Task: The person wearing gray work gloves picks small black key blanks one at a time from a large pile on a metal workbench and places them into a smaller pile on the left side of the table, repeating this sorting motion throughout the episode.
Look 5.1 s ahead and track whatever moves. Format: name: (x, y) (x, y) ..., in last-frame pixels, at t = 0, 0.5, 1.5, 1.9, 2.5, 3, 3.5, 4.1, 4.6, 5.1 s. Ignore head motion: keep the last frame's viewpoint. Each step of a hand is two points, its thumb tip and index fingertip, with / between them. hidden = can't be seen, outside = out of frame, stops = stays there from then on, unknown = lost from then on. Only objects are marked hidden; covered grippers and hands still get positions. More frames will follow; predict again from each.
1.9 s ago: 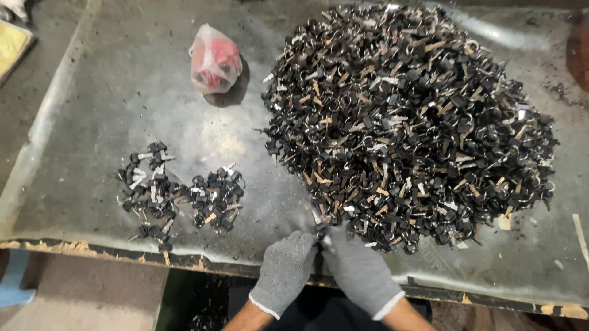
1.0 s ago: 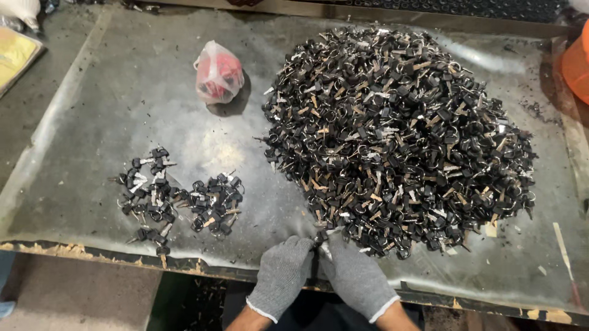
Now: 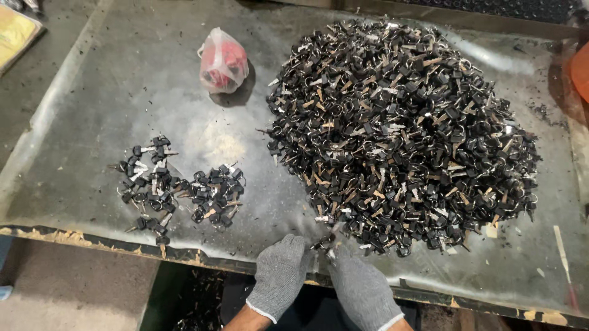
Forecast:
black-headed keys on a ring: (325, 244) (325, 240) (248, 183) stops
black-headed keys on a ring: hidden hidden (327, 244) (321, 231) (320, 228) (322, 229) (323, 224) (325, 232) (323, 231) hidden
small metal hand tool: (331, 255) (328, 249) (333, 257) (331, 258) (328, 243) (327, 243) (324, 246) (321, 249) (327, 243) (325, 269)
left hand: (306, 255)/(303, 247) (313, 257)/(308, 258) (319, 258)/(321, 235) (310, 248)/(310, 234) (308, 245)/(311, 237) (311, 247)/(313, 232) (309, 249)/(320, 230) (309, 253)/(306, 251) (314, 254)/(309, 254) (326, 243)/(335, 226)
right hand: (333, 267)/(336, 246) (331, 261)/(338, 249) (334, 273)/(341, 262) (327, 268)/(331, 230) (330, 253)/(335, 226) (327, 253)/(338, 224) (329, 257)/(335, 238) (329, 262)/(335, 242) (326, 257)/(338, 234) (326, 276)/(331, 259)

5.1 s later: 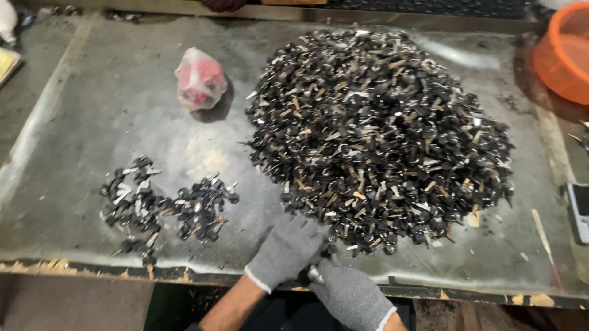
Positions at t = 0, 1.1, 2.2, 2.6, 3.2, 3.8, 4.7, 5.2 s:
small metal hand tool: (315, 274) (308, 250) (316, 248) (310, 259) (312, 251) stops
left hand: (313, 248)/(320, 230) (293, 256)/(296, 247) (298, 256)/(300, 247) (297, 256)/(299, 239) (294, 258)/(294, 241) (295, 261)/(299, 242) (295, 255)/(296, 247) (295, 213)/(288, 201)
right hand: (316, 281)/(321, 264) (316, 261)/(321, 244) (317, 258)/(312, 222) (320, 259)/(317, 229) (314, 260)/(318, 233) (318, 264)/(320, 253) (317, 259)/(320, 233) (312, 265)/(314, 227)

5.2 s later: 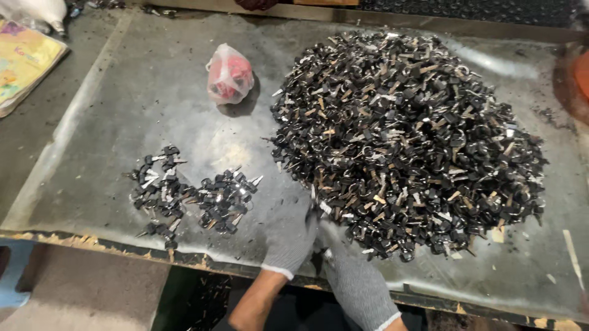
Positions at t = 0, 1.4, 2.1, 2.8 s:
black-headed keys on a ring: hidden (320, 250) (319, 249) (320, 236)
left hand: (315, 213)/(308, 200) (315, 255)/(316, 245) (313, 255)/(315, 237) (313, 255)/(314, 248)
right hand: (327, 266)/(331, 228) (328, 267)/(333, 243) (328, 269)/(335, 246) (328, 263)/(335, 238)

